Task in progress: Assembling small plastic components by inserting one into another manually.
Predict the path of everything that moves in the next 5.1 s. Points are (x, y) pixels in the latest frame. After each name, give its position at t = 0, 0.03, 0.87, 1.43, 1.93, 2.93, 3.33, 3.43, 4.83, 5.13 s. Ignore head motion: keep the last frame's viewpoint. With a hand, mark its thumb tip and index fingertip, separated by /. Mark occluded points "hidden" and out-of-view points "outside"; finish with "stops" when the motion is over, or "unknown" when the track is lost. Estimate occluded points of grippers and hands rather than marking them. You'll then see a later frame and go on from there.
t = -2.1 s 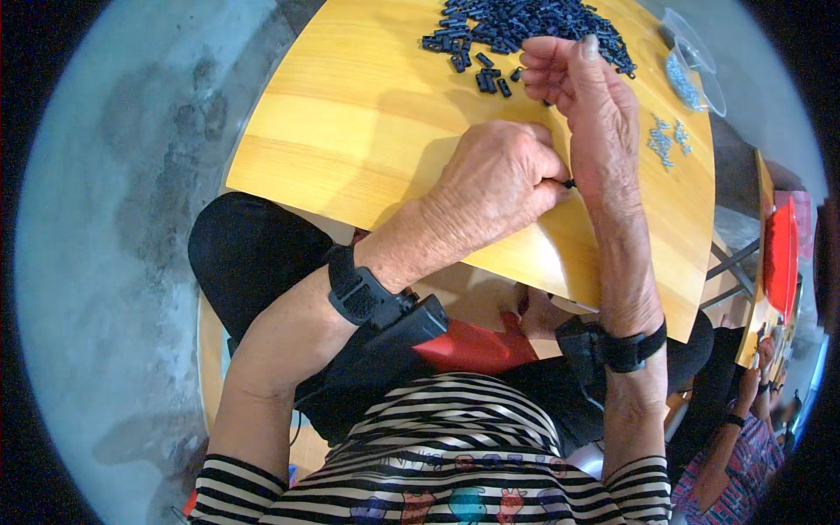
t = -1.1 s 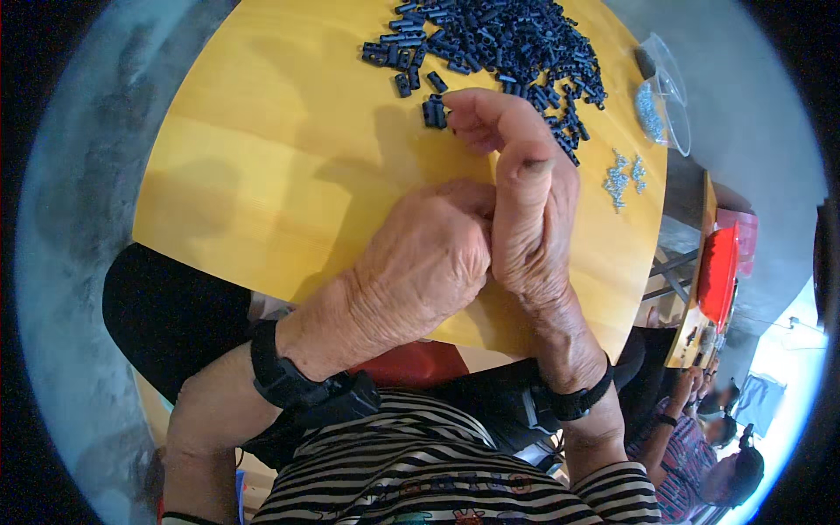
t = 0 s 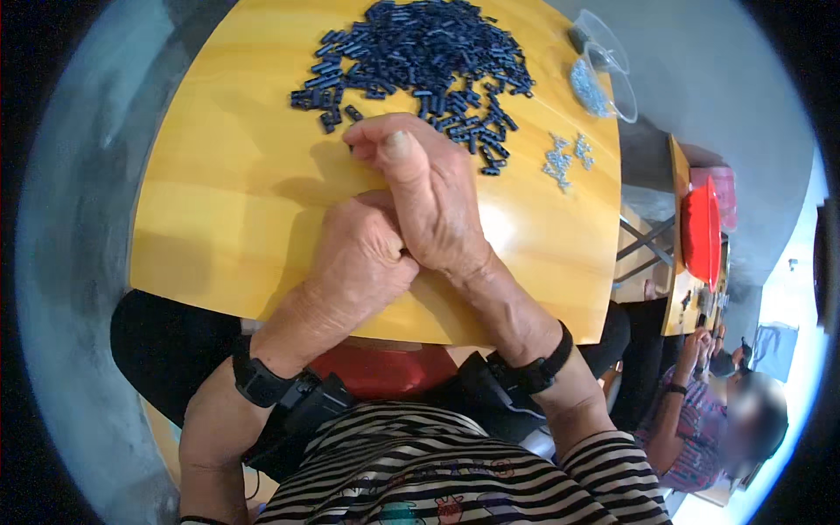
left hand: (430, 238)/(425, 230) (429, 238)/(423, 229) (505, 270)/(493, 278) (468, 218)/(470, 208) (354, 143)/(365, 132) (420, 221)/(423, 194) (417, 227)/(422, 207) (400, 217)/(408, 202) (356, 216)/(367, 204) unknown
right hand: (386, 136)/(362, 140) (384, 136)/(360, 140) (513, 281)/(530, 252) (647, 257)/(654, 246) (555, 226)/(547, 203) (442, 226)/(440, 216) (433, 223)/(432, 213) (437, 214)/(435, 200) (491, 213)/(488, 184) (482, 170)/(474, 136)

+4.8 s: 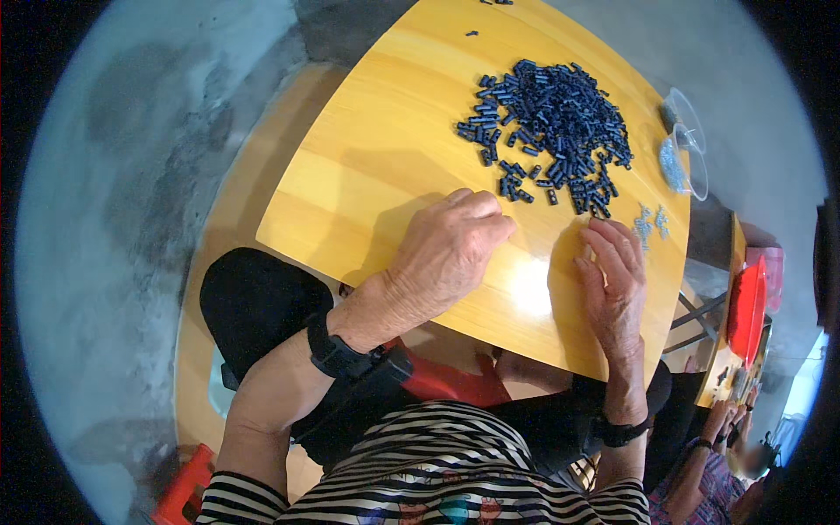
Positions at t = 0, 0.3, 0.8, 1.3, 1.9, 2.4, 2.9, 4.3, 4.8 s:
right hand: (588, 259)/(590, 235) (589, 223)/(590, 195) (565, 171)/(562, 143) (609, 210)/(608, 187) (605, 238)/(606, 217) (586, 244)/(585, 213) (612, 249)/(620, 220) (599, 209)/(603, 177) (595, 208)/(601, 180)

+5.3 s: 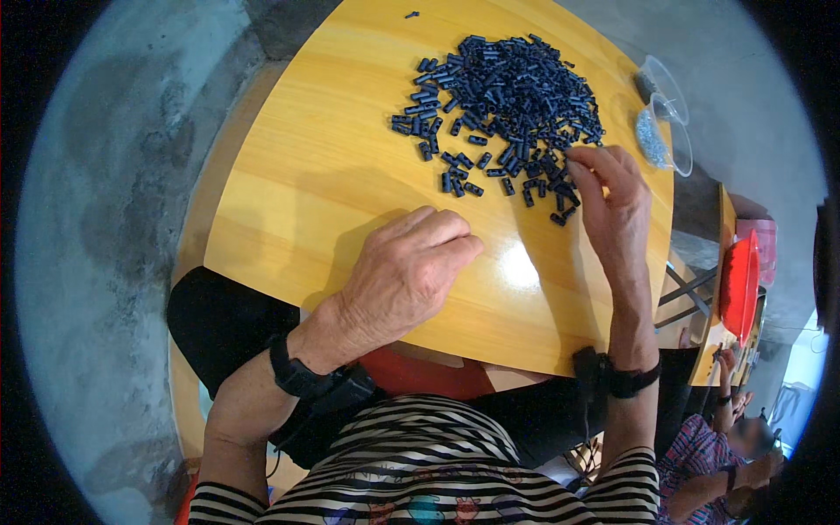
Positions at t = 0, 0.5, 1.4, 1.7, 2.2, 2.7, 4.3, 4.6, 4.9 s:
black plastic cord lock housing: hidden hidden (503, 267) (502, 270) (504, 279) (505, 287) (521, 321) (517, 319) (514, 325)
small metal spring: hidden hidden hidden hidden hidden (619, 226) (551, 337) (543, 337) (544, 328)
left hand: (455, 259)/(470, 250) (457, 260)/(470, 251) (498, 271)/(506, 261) (495, 276)/(507, 265) (500, 283)/(511, 277) (495, 289)/(506, 281) (507, 327)/(517, 314) (501, 326)/(513, 312) (500, 332)/(510, 315)
right hand: (577, 169)/(575, 157) (548, 152)/(552, 144) (576, 260)/(574, 248) (615, 262)/(618, 251) (610, 216)/(614, 205) (621, 234)/(625, 221) (565, 335)/(549, 323) (553, 338)/(538, 320) (551, 329)/(546, 310)

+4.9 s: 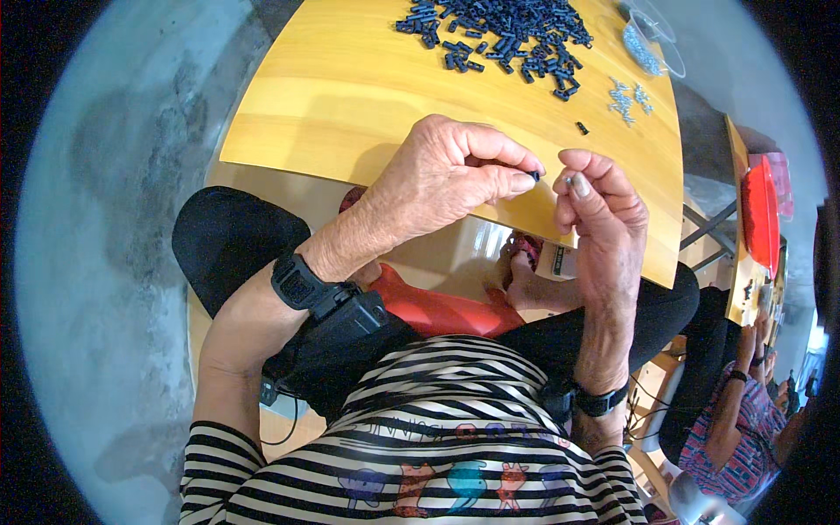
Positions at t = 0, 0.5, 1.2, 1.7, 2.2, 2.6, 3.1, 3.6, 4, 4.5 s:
black plastic cord lock housing: (535, 176) (535, 183) (528, 191) (526, 178) (523, 163) (520, 150) (523, 150) (526, 150) (529, 151) (537, 142)
small metal spring: (568, 180) (545, 181) (535, 191) (533, 177) (530, 161) (528, 147) hidden hidden hidden (542, 140)
left hand: (522, 182)/(530, 169) (524, 188)/(532, 178) (515, 194)/(519, 188) (516, 190)/(518, 184) (506, 164)/(508, 162) (509, 154)/(511, 155) (522, 161)/(525, 167) (522, 157)/(526, 166) (517, 139)/(525, 150) (525, 143)/(534, 141)
right hand: (575, 177)/(565, 161) (549, 178)/(548, 152) (539, 186)/(537, 164) (538, 181)/(536, 160) (526, 156)/(530, 142) (535, 140)/(525, 143) (539, 157)/(540, 156) (539, 152)/(543, 154) (539, 164)/(541, 149) (550, 167)/(549, 137)

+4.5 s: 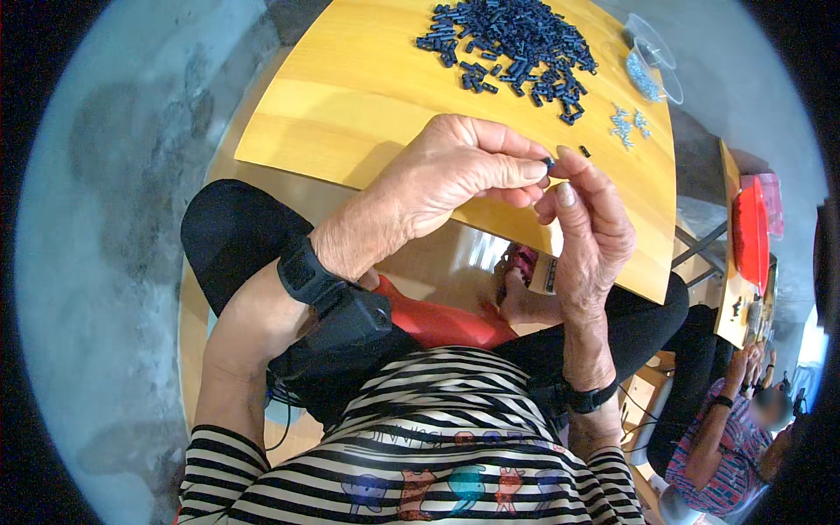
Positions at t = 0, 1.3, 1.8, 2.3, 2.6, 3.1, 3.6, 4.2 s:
black plastic cord lock housing: (547, 163) (543, 176) (544, 165) (544, 172) (543, 175) stops
black plastic plunger insert: (584, 151) (584, 151) (585, 153) (558, 171) (554, 173) (545, 176) stops
left hand: (538, 164)/(544, 162) (537, 183)/(539, 179) (535, 171)/(538, 166) (538, 178)/(542, 172) (536, 180)/(538, 175) unknown
right hand: (557, 187)/(557, 159) (603, 167)/(605, 155) (591, 154)/(588, 153) (568, 167)/(559, 160) (562, 167)/(556, 162) (549, 170)/(549, 168) (545, 170)/(544, 169) (551, 167)/(537, 157)

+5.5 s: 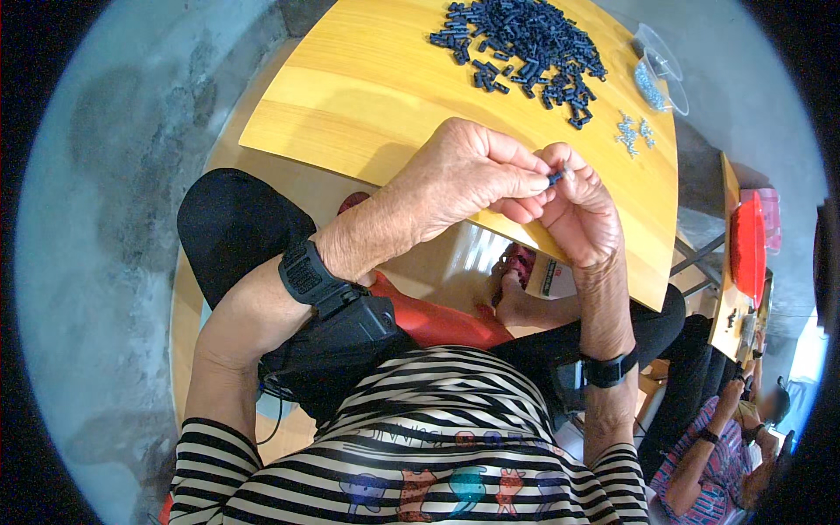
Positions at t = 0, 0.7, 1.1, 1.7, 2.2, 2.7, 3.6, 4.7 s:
black plastic cord lock housing: (551, 180) (549, 175) (551, 180) (548, 184) (551, 178) (549, 180) (558, 172) (532, 164)
left hand: (545, 178)/(550, 179) (546, 177)/(548, 179) (546, 182)/(550, 185) (542, 174)/(548, 175) (543, 172)/(546, 175) (541, 174)/(545, 176) (558, 186)/(558, 180) (530, 172)/(524, 163)
right hand: (569, 166)/(551, 159) (572, 167)/(555, 154) (559, 173)/(553, 168) (565, 172)/(557, 166) (570, 167)/(557, 155) (568, 167)/(559, 162) (563, 170)/(564, 153) (538, 162)/(544, 162)

